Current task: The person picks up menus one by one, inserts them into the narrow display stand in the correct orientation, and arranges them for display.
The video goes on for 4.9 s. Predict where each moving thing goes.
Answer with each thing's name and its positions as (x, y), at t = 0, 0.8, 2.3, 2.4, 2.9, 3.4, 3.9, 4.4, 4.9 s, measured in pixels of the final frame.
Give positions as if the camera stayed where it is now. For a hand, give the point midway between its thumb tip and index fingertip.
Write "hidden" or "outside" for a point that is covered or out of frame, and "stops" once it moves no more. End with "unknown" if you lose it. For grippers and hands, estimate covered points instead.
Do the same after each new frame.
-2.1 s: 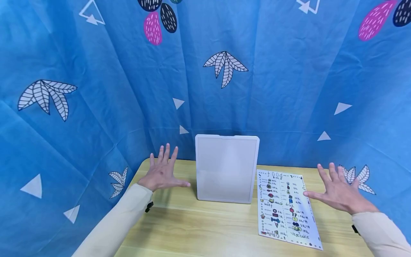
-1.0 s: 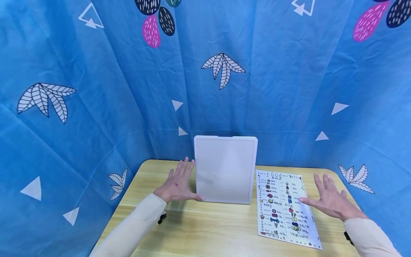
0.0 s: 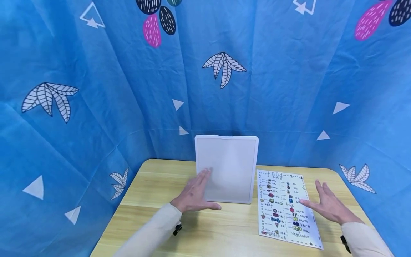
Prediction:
left hand: (214, 188) (224, 190) (244, 203) (245, 204) (251, 210) (259, 215) (260, 214) (257, 208) (259, 209)
right hand: (309, 190) (309, 194) (306, 203) (306, 203) (305, 204) (304, 204) (301, 205) stops

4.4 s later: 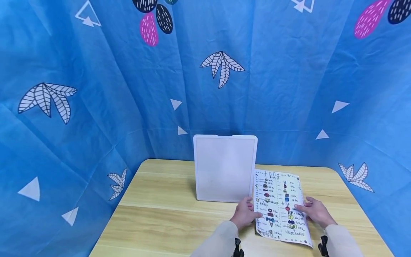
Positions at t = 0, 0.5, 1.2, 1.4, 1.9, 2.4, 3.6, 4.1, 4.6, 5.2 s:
hand-drawn food menu sheet: (280, 203) (279, 204) (279, 197) (275, 192) (270, 183) (275, 180) (283, 165) (281, 159) (278, 153) (274, 143)
left hand: (256, 208) (259, 208) (263, 195) (263, 190) (258, 183) (250, 182) (243, 175) (239, 169) (232, 161) (227, 154)
right hand: (299, 203) (298, 204) (293, 201) (290, 202) (282, 202) (297, 185) (313, 162) (315, 159) (312, 154) (308, 147)

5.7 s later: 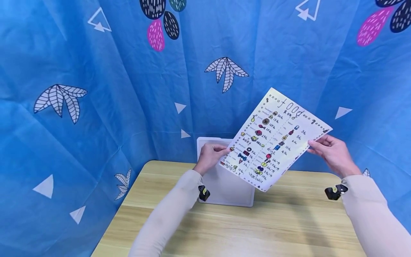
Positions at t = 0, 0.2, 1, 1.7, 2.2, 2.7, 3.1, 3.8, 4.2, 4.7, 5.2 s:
hand-drawn food menu sheet: (274, 140) (272, 137) (263, 125) (258, 113) (252, 109) (247, 101) (244, 95) (240, 85) (240, 84) (241, 85) (241, 89)
left hand: (227, 150) (226, 147) (218, 137) (213, 129) (210, 126) (206, 120) (202, 115) (197, 108) (196, 107) (196, 109) (199, 112)
right hand: (308, 143) (307, 138) (297, 127) (273, 137) (264, 145) (261, 136) (257, 129) (251, 121) (250, 119) (249, 121) (252, 124)

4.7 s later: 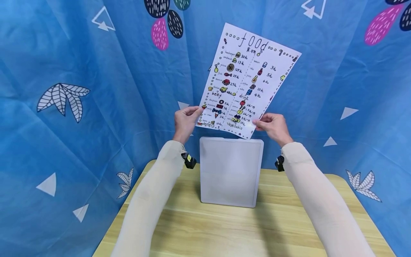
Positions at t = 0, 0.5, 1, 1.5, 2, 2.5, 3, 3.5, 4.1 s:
hand-drawn food menu sheet: (245, 84) (245, 88) (243, 93) (241, 95) (240, 99) (235, 104) (234, 108) (235, 111) (236, 112)
left hand: (199, 108) (202, 111) (204, 116) (204, 119) (204, 124) (203, 128) (202, 125) (202, 127) (202, 129)
right hand: (252, 121) (256, 124) (258, 126) (258, 126) (260, 126) (259, 127) (259, 128) (271, 87) (273, 78)

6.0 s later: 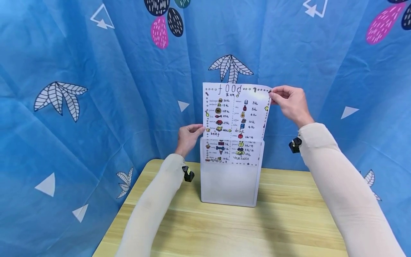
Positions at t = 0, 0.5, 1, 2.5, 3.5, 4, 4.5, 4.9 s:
hand-drawn food menu sheet: (234, 126) (233, 131) (233, 136) (232, 148) (231, 152) (231, 154) (231, 155) (231, 159)
left hand: (202, 127) (202, 128) (202, 128) (202, 130) (201, 131) (201, 127) (201, 118) (201, 123)
right hand: (268, 93) (266, 99) (265, 104) (264, 118) (263, 118) (262, 120) (262, 120) (262, 125)

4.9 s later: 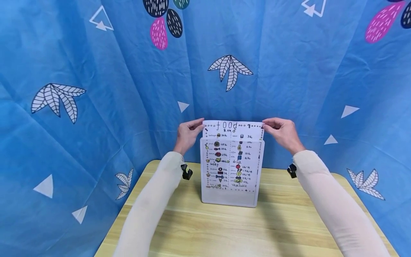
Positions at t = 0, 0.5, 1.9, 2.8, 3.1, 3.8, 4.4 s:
hand-drawn food menu sheet: (231, 158) (231, 161) (231, 165) (230, 169) stops
left hand: (201, 123) (201, 126) (202, 132) (202, 134) (203, 136) stops
right hand: (261, 124) (260, 128) (259, 134) (258, 137) (258, 138) stops

